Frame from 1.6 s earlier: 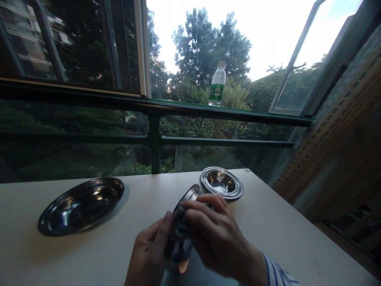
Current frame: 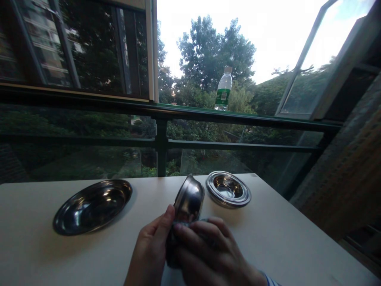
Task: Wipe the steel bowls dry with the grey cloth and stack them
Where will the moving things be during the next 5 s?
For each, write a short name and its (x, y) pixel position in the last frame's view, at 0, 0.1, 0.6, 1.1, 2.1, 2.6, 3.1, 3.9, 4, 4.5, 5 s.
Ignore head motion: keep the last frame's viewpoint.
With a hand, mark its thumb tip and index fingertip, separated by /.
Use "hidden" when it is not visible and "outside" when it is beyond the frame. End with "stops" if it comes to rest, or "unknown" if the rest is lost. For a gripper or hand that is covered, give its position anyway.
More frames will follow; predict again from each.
round steel bowl: (188, 208) (189, 205) (191, 212) (191, 224) (190, 225) (193, 221) (194, 216) (191, 228) (193, 214) (181, 224) (185, 219)
grey cloth: (174, 242) (184, 223) (179, 239) (199, 205) (198, 214) (201, 201) (188, 229) (200, 208) (183, 228) (196, 206) (188, 224)
left hand: (177, 208)/(189, 218) (181, 210)/(190, 220) (183, 214)/(191, 224) (185, 214)/(191, 230) (184, 216)/(189, 232) (184, 216)/(190, 234) (186, 218)/(190, 236) (186, 217)/(188, 236) (183, 216)/(186, 230) (174, 210)/(180, 223) (172, 201)/(183, 217)
right hand: (185, 255)/(177, 247) (193, 245)/(185, 232) (194, 245)/(186, 238) (204, 225)/(195, 214) (207, 226)/(197, 216) (208, 220)/(199, 212) (204, 228)/(194, 216) (204, 223)/(194, 211) (196, 239)/(187, 229) (202, 223)/(193, 210) (194, 246)/(185, 233)

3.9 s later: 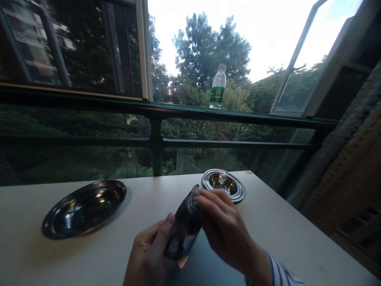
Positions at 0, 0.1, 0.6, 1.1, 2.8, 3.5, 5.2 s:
round steel bowl: (185, 226) (186, 211) (174, 222) (178, 217) (181, 221) (187, 217) hidden
grey cloth: (193, 205) (176, 225) (189, 203) (181, 222) (198, 200) (178, 221) (206, 191)
left hand: (179, 215)/(182, 233) (176, 214)/(180, 228) (168, 208)/(174, 221) (164, 200)/(176, 215) (164, 200)/(175, 215) (174, 212)/(177, 229) unknown
right hand: (197, 220)/(187, 209) (189, 236)/(180, 226) (196, 220)/(187, 208) (187, 243)/(178, 231) (205, 211)/(195, 199) (191, 231)/(183, 213) (210, 190)/(201, 183)

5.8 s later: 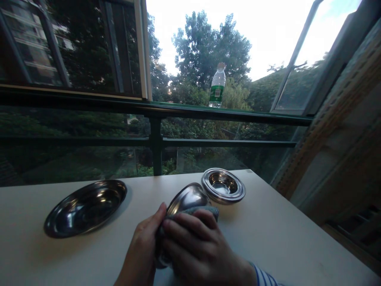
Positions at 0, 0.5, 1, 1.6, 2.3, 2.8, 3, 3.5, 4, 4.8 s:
round steel bowl: (183, 216) (182, 225) (185, 229) (180, 220) (162, 197) (171, 201) (168, 201) (167, 209) (159, 202) (161, 208)
grey cloth: (193, 214) (199, 191) (198, 195) (203, 185) (173, 224) (161, 231) (169, 227) (180, 200) (195, 207) (185, 201)
left hand: (172, 205)/(173, 223) (166, 201)/(173, 208) (161, 199)/(170, 198) (156, 196)/(166, 194) (135, 189)/(146, 179) (142, 194)/(153, 186) (142, 193)/(152, 188) (142, 190)/(153, 185) (135, 190)/(144, 184) (137, 192)/(149, 187)
right hand: (172, 254)/(162, 241) (207, 193)/(196, 185) (205, 200)/(195, 189) (209, 194)/(198, 182) (181, 244)/(165, 237) (168, 255)/(156, 243) (185, 242)/(168, 235) (184, 209)/(179, 188) (196, 190)/(195, 174) (173, 235)/(160, 222)

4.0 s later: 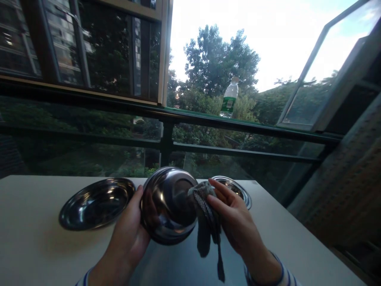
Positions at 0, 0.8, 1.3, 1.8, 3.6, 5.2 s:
round steel bowl: (169, 205) (171, 211) (177, 229) (177, 234) (179, 228) hidden
grey cloth: (206, 213) (197, 206) (210, 208) (207, 212) (202, 216) (202, 215)
left hand: (147, 190)/(157, 185) (149, 192)/(160, 188) (163, 195)/(173, 197) (167, 197)/(174, 201) (169, 199)/(171, 210) unknown
right hand: (208, 197)/(206, 180) (185, 239)/(174, 224) (187, 238)/(178, 226) (185, 248)/(173, 227) (186, 248)/(171, 233) (181, 251)/(167, 236)

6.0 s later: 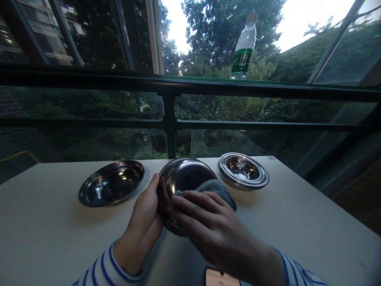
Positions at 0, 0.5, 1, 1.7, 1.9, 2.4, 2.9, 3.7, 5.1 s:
round steel bowl: (186, 194) (190, 193) (181, 177) (179, 177) (176, 171) (179, 174) (177, 174) (180, 184) (185, 194)
grey cloth: (210, 192) (208, 193) (214, 192) (217, 188) (217, 184) (217, 191) (207, 177) (207, 173) (225, 175)
left hand: (163, 179)/(174, 178) (161, 176)/(172, 171) (152, 169)/(167, 163) (146, 165)/(159, 159) (145, 165)/(158, 157) (144, 163)/(157, 154) (141, 160)/(153, 153) (154, 167)/(163, 162) (163, 169)/(172, 168)
right hand: (185, 229)/(168, 213) (185, 235)/(166, 218) (187, 242)/(166, 226) (194, 225)/(178, 216) (195, 225)/(178, 216) (200, 218)/(185, 210) (208, 202)/(199, 187) (209, 189)/(201, 171) (209, 192)/(196, 177)

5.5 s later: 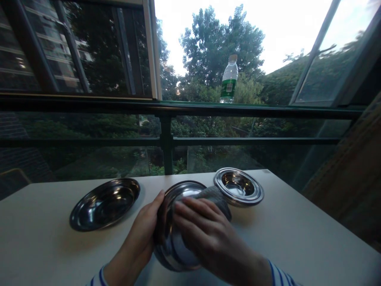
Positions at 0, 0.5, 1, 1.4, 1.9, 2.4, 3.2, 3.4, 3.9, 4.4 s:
round steel bowl: (183, 224) (182, 221) (183, 220) (182, 219) (179, 216) (178, 214) (174, 203) (182, 211) (182, 213) (177, 209)
grey cloth: (211, 199) (212, 204) (211, 207) (218, 199) (196, 192) (199, 193) (211, 212) (212, 210) (216, 197) (218, 202)
left hand: (167, 194)/(176, 196) (162, 194)/(173, 193) (161, 194)/(173, 194) (161, 193)/(173, 192) (158, 192)/(170, 190) (155, 191)/(167, 188) (149, 189)/(162, 187) (157, 192)/(168, 192) (157, 193)/(169, 191) (152, 191)/(163, 187)
right hand: (187, 234)/(174, 218) (188, 235)/(176, 222) (188, 237)/(177, 225) (195, 222)/(184, 211) (195, 223)/(182, 203) (197, 220)/(185, 202) (190, 238)/(174, 220) (184, 244)/(167, 225) (196, 220)/(183, 204) (189, 229)/(176, 209)

